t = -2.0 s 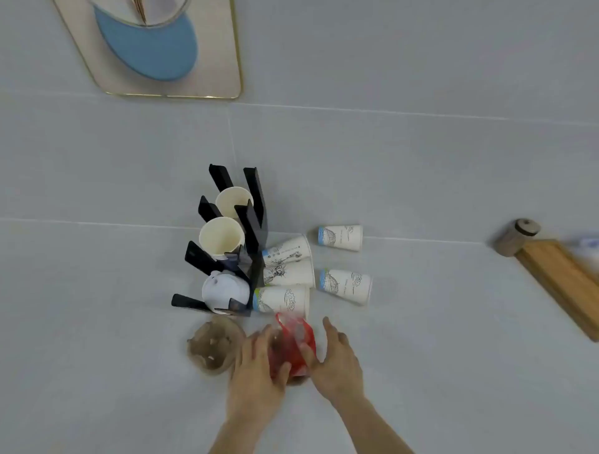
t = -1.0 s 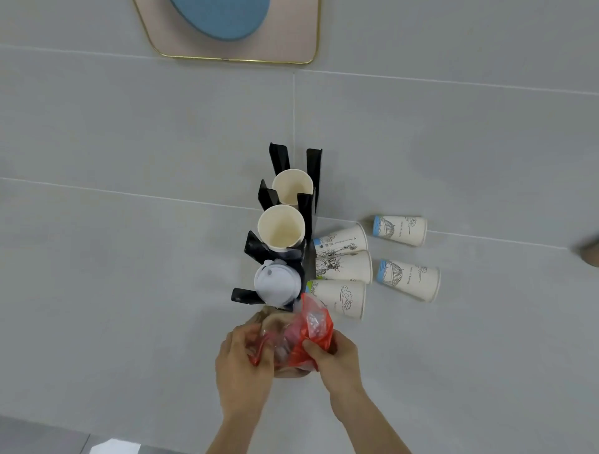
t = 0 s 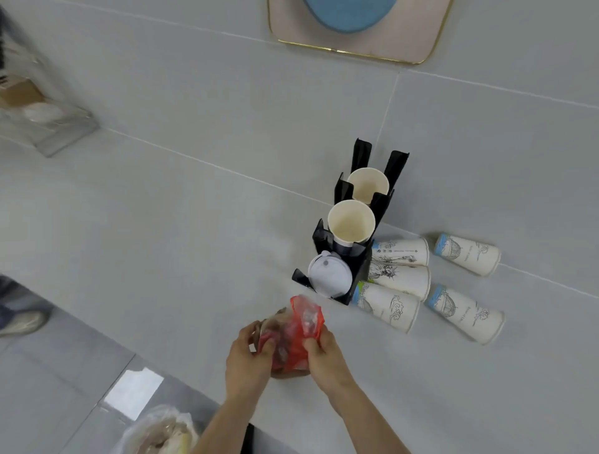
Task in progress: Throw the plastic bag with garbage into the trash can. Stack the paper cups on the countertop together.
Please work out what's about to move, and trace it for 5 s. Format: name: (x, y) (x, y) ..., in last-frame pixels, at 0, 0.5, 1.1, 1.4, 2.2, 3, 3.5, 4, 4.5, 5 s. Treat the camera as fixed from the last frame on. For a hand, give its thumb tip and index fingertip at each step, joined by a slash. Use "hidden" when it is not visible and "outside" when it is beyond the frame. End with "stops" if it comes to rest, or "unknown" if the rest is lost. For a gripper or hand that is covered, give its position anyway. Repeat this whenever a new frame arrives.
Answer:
red plastic bag with garbage: (291, 335) (177, 375) outside outside hidden hidden hidden hidden hidden hidden
brown pulp cup tray: (284, 360) (175, 406) outside outside hidden hidden hidden hidden hidden hidden
white paper cup with green and blue base: (387, 305) (387, 305) (387, 305) (387, 305) (387, 305) (387, 305) (387, 305) (435, 318) (426, 322) (422, 330)
white paper cup with blue base: (466, 314) (466, 314) (466, 314) (466, 314) (466, 314) (466, 314) (466, 314) (481, 309) (495, 298) (468, 295)
left hand: (272, 339)/(260, 321) (151, 395)/(146, 374) outside outside (144, 321)/(132, 279) (393, 388)/(399, 332) (402, 346)/(419, 294) (454, 348)/(431, 301) (455, 352)/(426, 287) (454, 345)/(421, 295)
right hand: (304, 337)/(301, 327) (202, 373)/(196, 372) outside/(87, 448) outside/(106, 409) (155, 332)/(198, 290) (420, 365)/(451, 343) (497, 349)/(519, 343) (502, 328)/(496, 335) (510, 303)/(529, 305) (463, 316)/(502, 285)

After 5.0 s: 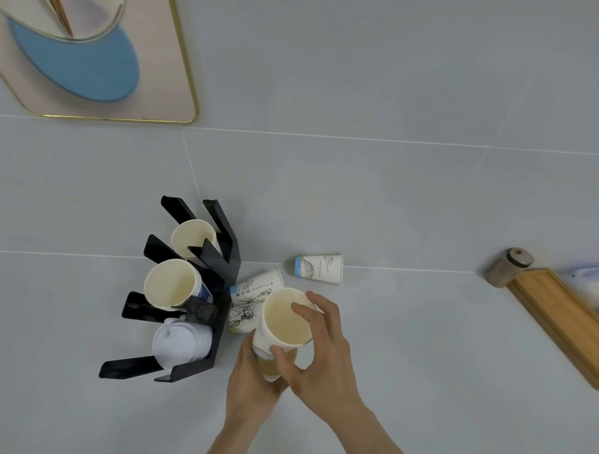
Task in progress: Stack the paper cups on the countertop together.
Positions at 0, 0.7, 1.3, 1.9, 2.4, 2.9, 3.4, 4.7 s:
white paper cup with green and blue base: (274, 367) (266, 359) (265, 353) (269, 353) (269, 348) (272, 344) (273, 344) (281, 326)
white paper cup with blue base: (283, 323) (267, 343) (264, 336) hidden hidden hidden hidden hidden
white paper cup with black drawing: (244, 317) (244, 317) (293, 298) (269, 330) (270, 330) (272, 326) hidden hidden
white paper cup with blue base: (256, 286) (256, 286) (256, 286) (256, 286) (256, 286) (300, 268) (271, 322) (282, 306)
left hand: (295, 373)/(264, 331) (285, 367)/(255, 316) (280, 358)/(252, 311) (291, 360)/(251, 301) (284, 354)/(257, 305) (288, 352)/(262, 302) (297, 352)/(252, 296) (297, 335)/(269, 289)
right hand: (274, 349)/(295, 306) (288, 323)/(300, 309) (320, 297)/(319, 311) (265, 342)/(278, 306) (286, 310)/(292, 301) (329, 265)/(324, 278) (272, 328)/(287, 296) (345, 259)/(340, 269)

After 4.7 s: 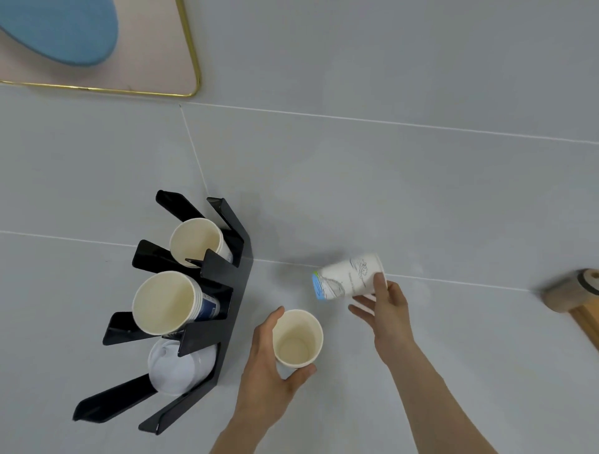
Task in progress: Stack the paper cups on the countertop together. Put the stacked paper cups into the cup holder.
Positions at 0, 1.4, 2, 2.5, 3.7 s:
white paper cup with green and blue base: (296, 354) (296, 386) (243, 229) (145, 219) hidden
white paper cup with blue base: (348, 278) (299, 353) (248, 167) (154, 168) (188, 234)
left hand: (314, 370)/(283, 311) (278, 361)/(275, 351) (186, 154)/(202, 136) (92, 150)/(110, 139) (154, 229)/(151, 220)
right hand: (377, 276)/(370, 287) (327, 367)/(321, 350) (281, 147)/(282, 143) (169, 151)/(180, 150) (203, 227)/(227, 226)

